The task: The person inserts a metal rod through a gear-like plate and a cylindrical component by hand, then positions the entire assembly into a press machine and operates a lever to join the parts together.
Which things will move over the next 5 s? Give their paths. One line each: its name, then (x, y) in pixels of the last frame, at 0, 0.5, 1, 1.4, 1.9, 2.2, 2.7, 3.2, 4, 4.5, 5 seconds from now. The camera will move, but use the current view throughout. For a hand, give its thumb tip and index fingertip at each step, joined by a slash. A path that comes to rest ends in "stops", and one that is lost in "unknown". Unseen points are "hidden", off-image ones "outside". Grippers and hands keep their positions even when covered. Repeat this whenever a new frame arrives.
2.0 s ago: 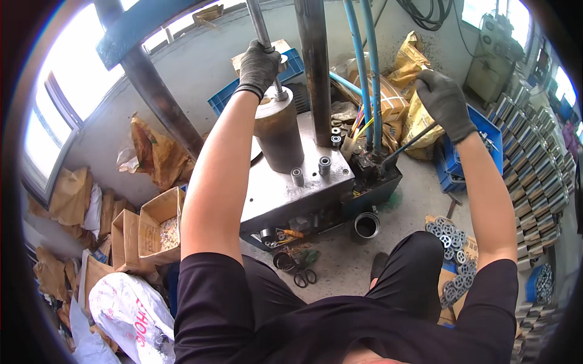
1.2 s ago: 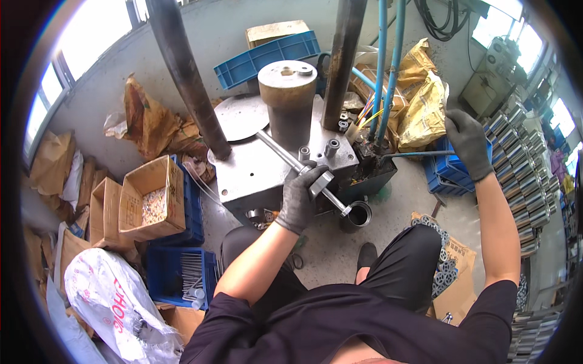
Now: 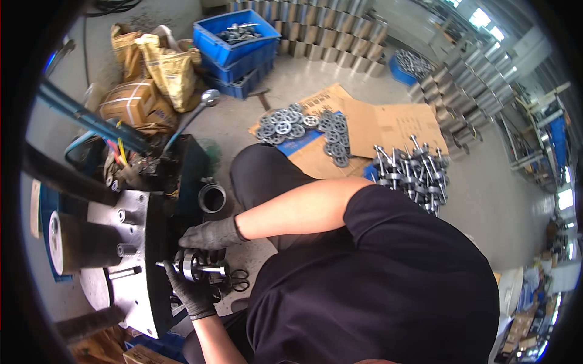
steel rod with fitted gear plate: (192, 266) (204, 257) (263, 159) (386, 144) (405, 155) (402, 153) (402, 147) (402, 149) hidden hidden hidden
left hand: (164, 263)/(180, 251) (182, 257)/(182, 244) (179, 239)/(176, 229) (182, 241)/(180, 232) (186, 243)/(184, 235) stops
right hand: (183, 246)/(185, 245) (195, 249)/(188, 248) (276, 149)/(264, 145) (386, 136)/(381, 127) (400, 144)/(403, 139) (399, 145)/(400, 140) (396, 147)/(398, 141) (394, 148)/(398, 145) (258, 107)/(252, 98) (234, 199)/(227, 202) (213, 208)/(206, 208)

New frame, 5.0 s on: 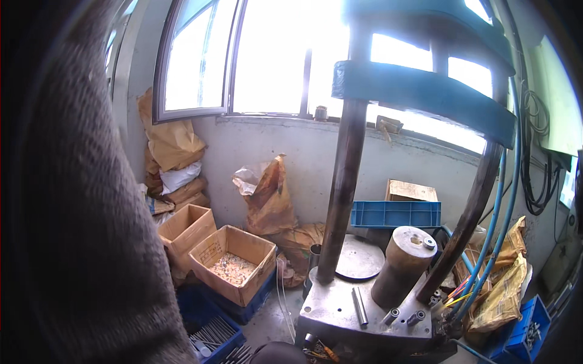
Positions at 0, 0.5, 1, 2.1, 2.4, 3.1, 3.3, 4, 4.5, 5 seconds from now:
right hand: outside outside outside outside outside outside outside outside outside/(401, 361) (408, 363)/(402, 357)

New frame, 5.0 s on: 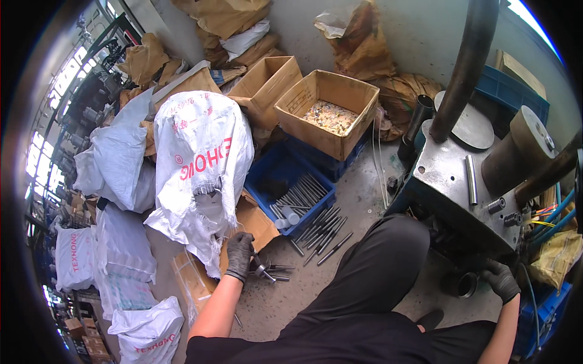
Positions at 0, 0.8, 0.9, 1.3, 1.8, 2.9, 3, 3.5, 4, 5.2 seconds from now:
steel rod with cylindrical collar: (258, 265) (502, 233) (496, 235) (495, 216) (500, 216) (502, 239) (504, 237) (500, 246) (458, 356) outside
small metal ring: hidden (523, 221) (523, 221) (523, 221) (517, 219) (529, 232) (520, 233) hidden hidden hidden
left hand: (249, 235)/(252, 239) (517, 213)/(517, 208) (510, 217)/(505, 192) (495, 246)/(494, 238) (495, 228)/(490, 233) (491, 248)/(490, 240) (491, 248)/(491, 239) (477, 251)/(484, 242) (472, 268)/(479, 266) (417, 280)/(420, 275)
right hand: (485, 276)/(482, 264) (479, 259)/(484, 248) (482, 259)/(480, 260) (476, 259)/(474, 254) (506, 225)/(512, 220) (525, 234)/(523, 225) (519, 235)/(516, 225) (498, 239)/(489, 237) (472, 353)/(465, 354) outside

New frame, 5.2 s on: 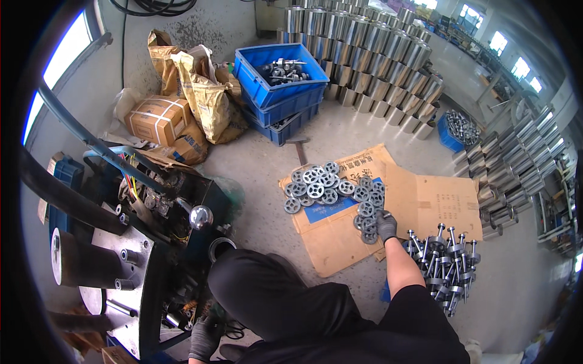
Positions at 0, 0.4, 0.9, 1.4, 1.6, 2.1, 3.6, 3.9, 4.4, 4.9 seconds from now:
steel rod with cylindrical collar: (383, 217) hidden hidden hidden hidden hidden hidden hidden hidden (372, 234)
right hand: (377, 211)/(376, 214) (387, 211)/(387, 215) (378, 217)/(376, 220) (344, 230)/(350, 229) (339, 234)/(351, 230) (355, 230)/(367, 238) (337, 243)/(338, 236) (349, 242)/(349, 222) (345, 245)/(350, 228) (348, 242)/(354, 228)

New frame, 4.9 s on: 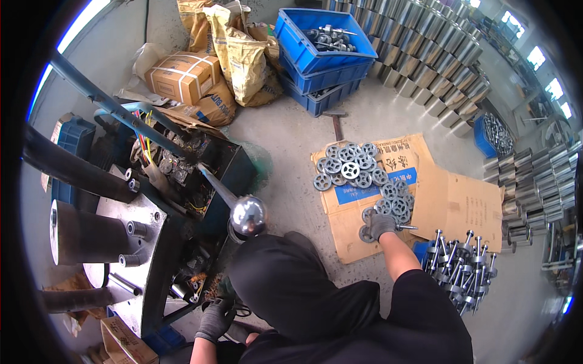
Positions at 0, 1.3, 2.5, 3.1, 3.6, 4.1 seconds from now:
press lever with ball knob: (223, 192) (223, 192) (198, 190) (227, 165) (212, 174) (205, 179)
steel tube sleeve: (125, 284) (125, 284) (130, 276) (128, 269) (105, 250) hidden
steel rod with cylindrical collar: (394, 227) (397, 110) (175, 288) (164, 284) (143, 293) hidden
gear-like metal plate: (372, 224) (331, 125) (217, 302) (197, 290) (170, 302) (55, 247)
left hand: (235, 311)/(233, 305) (233, 297)/(228, 285) (194, 291)/(194, 285) (175, 279)/(177, 278) (156, 290)/(150, 287) (45, 230)/(41, 230)
right hand: (368, 232)/(376, 217) (332, 148)/(331, 108) (183, 250)/(154, 225) (239, 214)/(214, 178) (216, 217)/(203, 183) (209, 221)/(200, 190)

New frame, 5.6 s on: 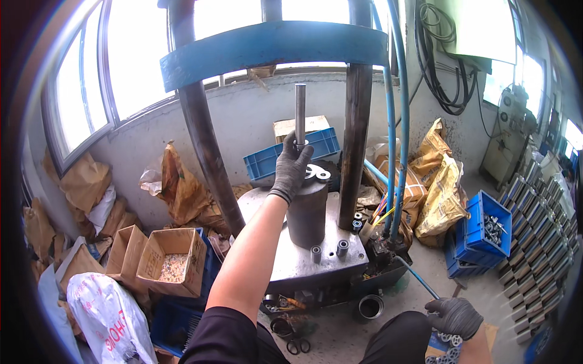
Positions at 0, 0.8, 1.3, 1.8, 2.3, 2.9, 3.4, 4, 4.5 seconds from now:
press lever with ball knob: (419, 279) (419, 280) (417, 280) (417, 274) (423, 244) (419, 277) (418, 279) (425, 238) (417, 281)
left hand: (309, 147)/(297, 132) (312, 147)/(303, 141) (310, 146)/(301, 140) (310, 150)/(302, 142) (308, 154)/(301, 143) (309, 154)/(303, 142) (308, 153)/(304, 145) (318, 151)/(309, 146) (296, 144)/(301, 145)
right hand: (429, 319)/(430, 309) (433, 320)/(434, 318) (432, 318)/(436, 317) (443, 298)/(442, 292) (457, 206)/(454, 193) (436, 316)/(436, 312) (437, 316)/(436, 312) (458, 188)/(454, 177) (436, 324)/(433, 320)

